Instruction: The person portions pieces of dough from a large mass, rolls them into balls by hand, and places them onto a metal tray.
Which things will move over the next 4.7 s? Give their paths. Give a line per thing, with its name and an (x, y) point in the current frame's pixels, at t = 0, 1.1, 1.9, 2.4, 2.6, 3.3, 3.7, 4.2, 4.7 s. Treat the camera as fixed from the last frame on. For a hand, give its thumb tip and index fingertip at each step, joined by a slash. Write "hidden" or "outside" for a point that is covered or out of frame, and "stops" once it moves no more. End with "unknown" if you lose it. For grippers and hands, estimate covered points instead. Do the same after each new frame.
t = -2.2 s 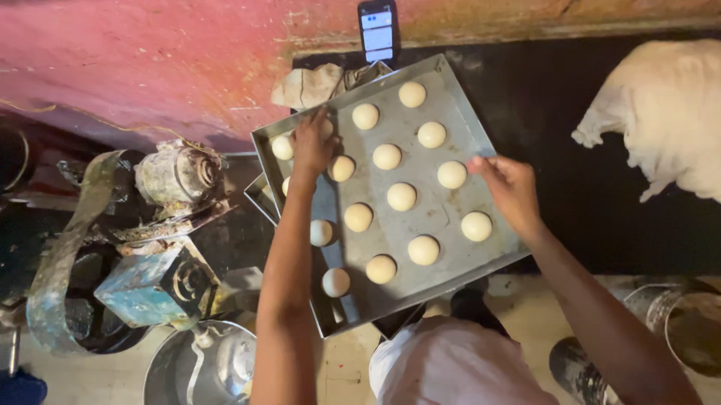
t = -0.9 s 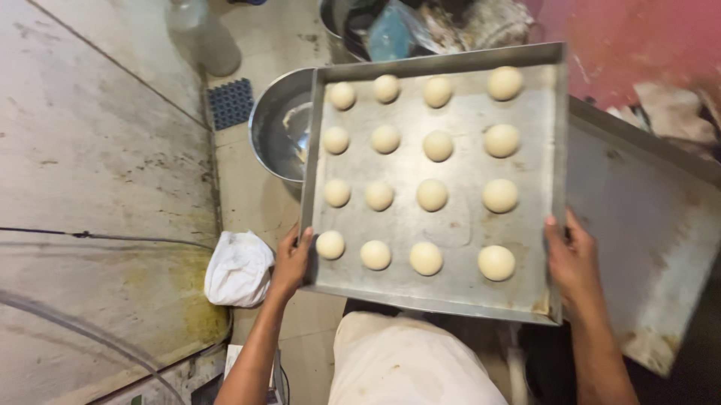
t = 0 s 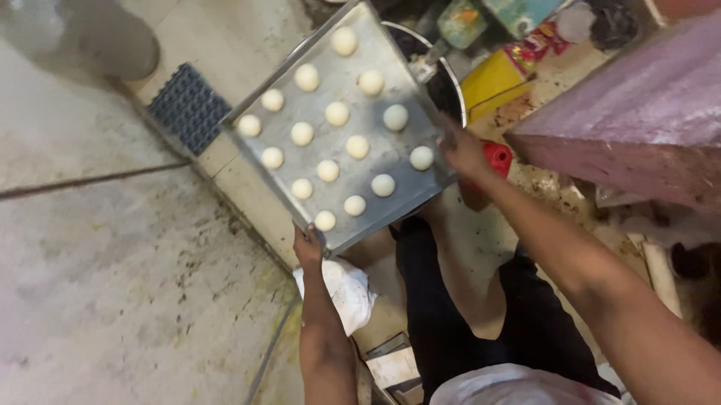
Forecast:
metal tray filled with dough balls: (338, 129) (422, 160) stops
left hand: (311, 225)/(296, 218) outside outside outside outside outside outside outside outside
right hand: (438, 139)/(441, 112) outside outside outside outside outside outside outside outside

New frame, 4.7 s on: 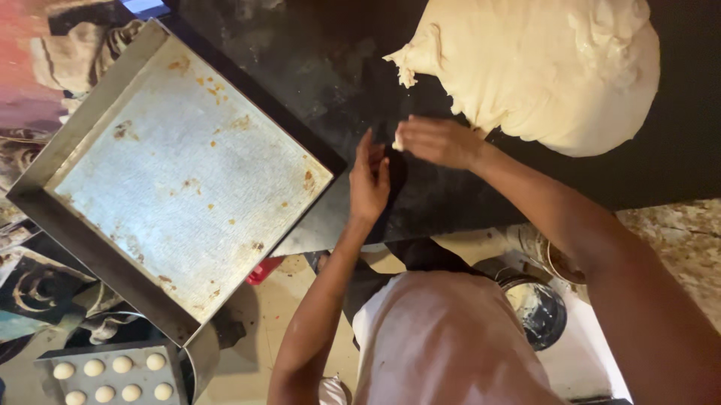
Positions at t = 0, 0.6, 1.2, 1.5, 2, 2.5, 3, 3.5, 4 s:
small dough ball: (406, 139) (427, 176) (410, 161) (388, 155) (360, 118) (383, 115) (370, 155) (230, 253) (159, 317)
left hand: (383, 160)/(370, 132) (391, 99)/(403, 44) (352, 172)/(335, 131) (340, 202)/(341, 180) (343, 216)/(332, 181) (351, 137)/(333, 118) (346, 121)/(324, 88) (136, 223)/(174, 155) (92, 282)/(134, 197)
right hand: (412, 151)/(399, 141) (428, 162)/(426, 167) (401, 85)/(404, 78) (372, 151)/(380, 151) (343, 125)/(350, 126) (386, 129)/(375, 119) (370, 134)/(367, 132) (197, 232)/(200, 224) (150, 287)/(147, 278)

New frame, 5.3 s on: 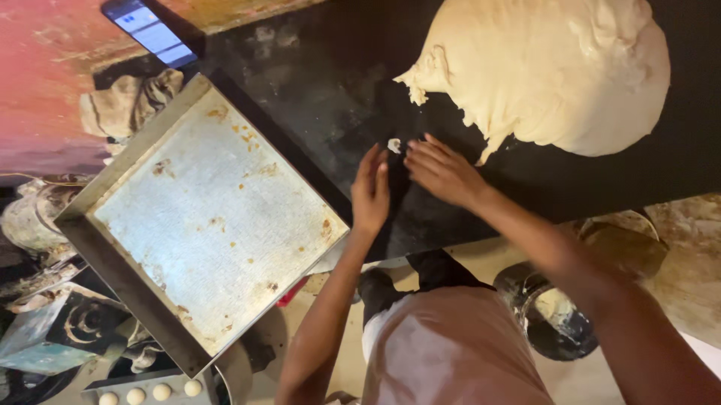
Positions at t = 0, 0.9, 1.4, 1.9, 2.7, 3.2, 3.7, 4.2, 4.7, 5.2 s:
small dough ball: (428, 164) (279, 233) (237, 309) (287, 239) (283, 230) stops
small dough ball: hidden hidden hidden hidden (414, 157) (435, 119) (377, 206) (388, 176) (383, 192) (347, 166)
left hand: (385, 164)/(376, 143) (202, 235)/(232, 163) (145, 321)/(150, 250) (290, 250)/(290, 225) (300, 246)/(294, 228) (331, 252)/(330, 230) (336, 225)/(323, 200) (296, 272)/(269, 254) (257, 290)/(232, 271) (326, 239)/(320, 217)
right hand: (416, 173)/(415, 159) (261, 292)/(262, 283) (207, 308)/(207, 296) (387, 166)/(408, 142) (391, 154)/(404, 165) (405, 120)/(418, 105) (380, 243)/(382, 217) (382, 126)/(366, 108) (370, 194)/(371, 189) (336, 170)/(343, 163)

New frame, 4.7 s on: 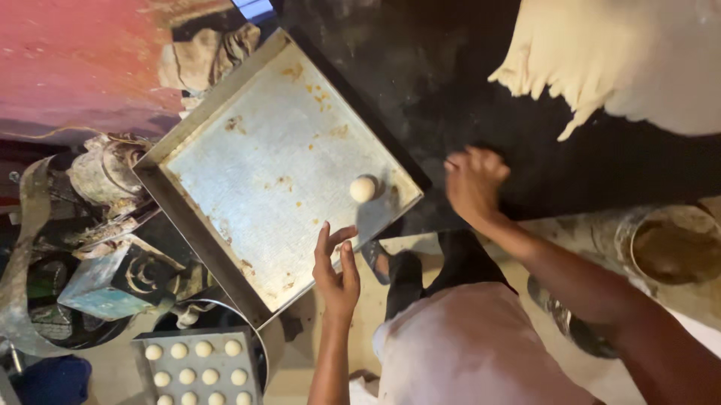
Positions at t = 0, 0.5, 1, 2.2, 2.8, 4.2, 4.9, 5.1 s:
small dough ball: (473, 169) (439, 139) (491, 127) (505, 146) (394, 228) (351, 288) (334, 161) (342, 147)
left hand: (349, 247)/(329, 223) (429, 202)/(425, 179) (437, 143)/(432, 133) (428, 118)/(430, 108) (332, 156)/(385, 97) (273, 251)/(270, 213) (349, 173)/(348, 142) (348, 160)/(360, 148)
right hand: (454, 172)/(455, 166) (423, 143)/(431, 137) (477, 151)/(484, 111) (495, 93)/(503, 74) (355, 211)/(358, 201) (317, 289)/(330, 283) (450, 158)/(445, 156) (483, 180)/(480, 176)

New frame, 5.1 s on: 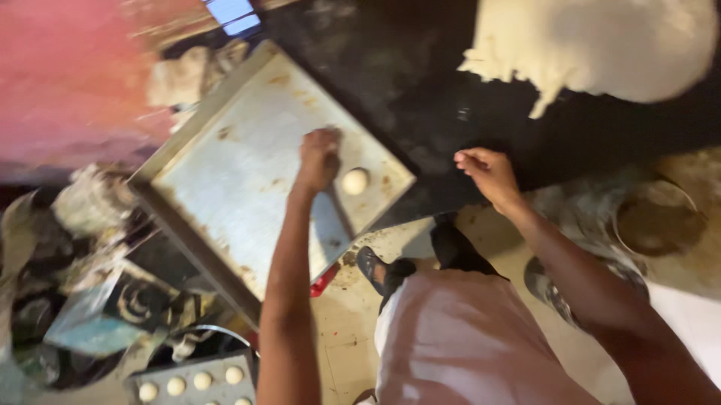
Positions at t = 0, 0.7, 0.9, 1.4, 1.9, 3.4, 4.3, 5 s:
small dough ball: (323, 141) (309, 149) stops
small dough ball: hidden (488, 110) (507, 163) (462, 122) (436, 147) (475, 117) (427, 80) (431, 97)
left hand: (331, 154)/(341, 141) (505, 55)/(505, 44) (494, 42)/(495, 39) (392, 88)/(435, 37) (326, 112)/(338, 58) (419, 88)/(412, 66) (383, 162)/(375, 142) (360, 120)/(352, 67)
right hand: (460, 155)/(457, 152) (487, 120)/(482, 103) (511, 169)/(500, 163) (431, 126)/(417, 94) (428, 159)/(428, 139) (439, 81)/(441, 49) (412, 80)/(417, 80) (412, 127)/(412, 118)

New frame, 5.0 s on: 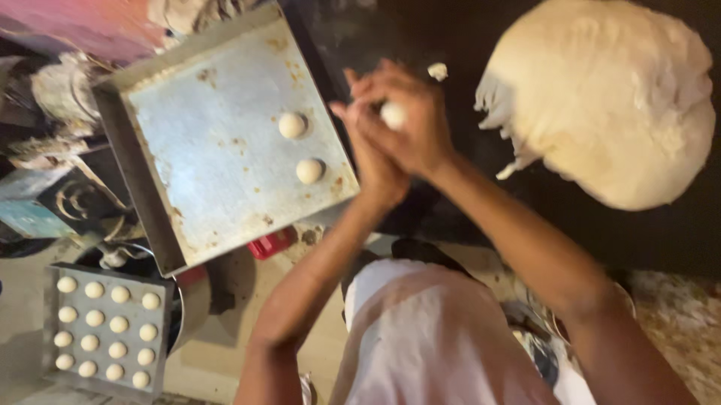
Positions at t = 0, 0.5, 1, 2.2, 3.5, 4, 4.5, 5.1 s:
small dough ball: (393, 115) (420, 155) (455, 131) (415, 173) (196, 90) (270, 35) (285, 34) (285, 34)
small piece of dough: hidden hidden hidden hidden hidden hidden (517, 123) (520, 139)
left hand: (336, 110)/(357, 62) (322, 129)/(371, 81) (425, 103)/(432, 90) (364, 137)/(397, 124) (120, 47)/outside (275, 56)/(283, 25) (411, 91)/(436, 60) (452, 115)/(502, 118)
right hand: (377, 136)/(379, 128) (400, 163)/(403, 157) (443, 138)/(442, 129) (412, 178)/(415, 161) (162, 39)/(171, 32) (382, 99)/(387, 98) (497, 120)/(520, 104) (496, 156)/(506, 137)

